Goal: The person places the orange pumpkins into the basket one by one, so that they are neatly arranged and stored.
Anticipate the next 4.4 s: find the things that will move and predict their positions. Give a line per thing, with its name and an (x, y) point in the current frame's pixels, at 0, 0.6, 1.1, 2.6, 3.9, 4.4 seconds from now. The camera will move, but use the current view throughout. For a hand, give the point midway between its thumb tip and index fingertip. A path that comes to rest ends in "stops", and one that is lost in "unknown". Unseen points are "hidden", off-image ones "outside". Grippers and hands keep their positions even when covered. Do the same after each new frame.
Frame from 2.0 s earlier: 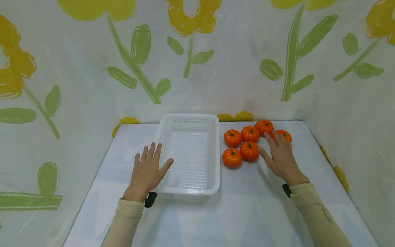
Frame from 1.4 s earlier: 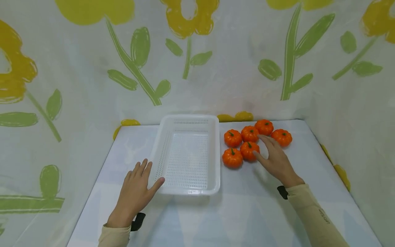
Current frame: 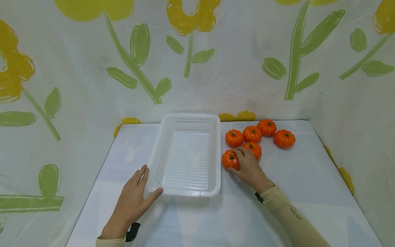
small orange pumpkin: (231, 159) (230, 162) (232, 162) (205, 141) (171, 167) (170, 172)
right hand: (230, 160) (228, 163) (231, 162) (203, 141) (169, 168) (168, 173)

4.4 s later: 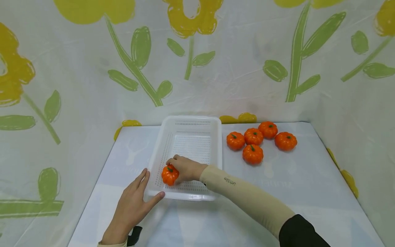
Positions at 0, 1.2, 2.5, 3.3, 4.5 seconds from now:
right hand: (169, 176) (168, 172) (210, 149) (253, 150) (254, 154)

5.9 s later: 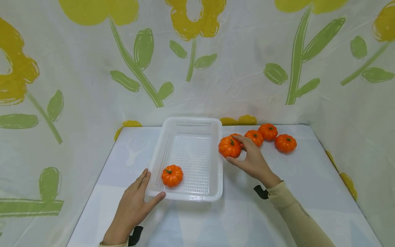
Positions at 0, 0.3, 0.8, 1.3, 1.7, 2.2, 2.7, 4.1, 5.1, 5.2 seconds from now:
small orange pumpkin: (230, 148) (219, 148) (203, 156) (196, 170) (194, 179) stops
right hand: (228, 148) (218, 149) (201, 157) (192, 171) (191, 180) (190, 180) (190, 180) (234, 139) (230, 143) (230, 143)

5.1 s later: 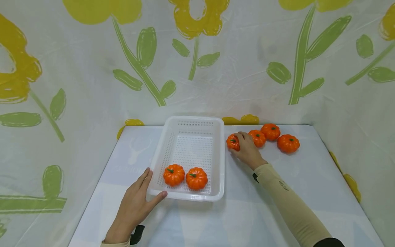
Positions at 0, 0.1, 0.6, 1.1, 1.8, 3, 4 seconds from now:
small orange pumpkin: (235, 142) (234, 142) (235, 142) (236, 134) (215, 123) (178, 148) (178, 154)
right hand: (232, 143) (232, 143) (233, 142) (234, 134) (211, 123) (175, 150) (175, 156)

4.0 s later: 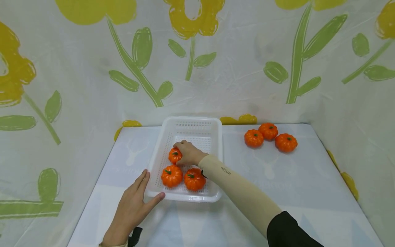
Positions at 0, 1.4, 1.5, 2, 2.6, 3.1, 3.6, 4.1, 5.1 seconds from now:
right hand: (172, 156) (206, 123) (213, 123) (239, 125) (250, 134) (251, 135) (251, 138) (249, 142) (247, 142)

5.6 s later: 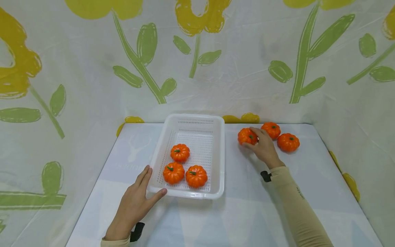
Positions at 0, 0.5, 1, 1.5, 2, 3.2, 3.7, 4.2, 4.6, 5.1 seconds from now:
small orange pumpkin: (248, 137) (239, 131) (224, 133) (210, 138) (203, 146) (200, 154) stops
right hand: (246, 137) (238, 131) (222, 133) (207, 138) (199, 148) (197, 156) (197, 156) (199, 148) (226, 136) (267, 134)

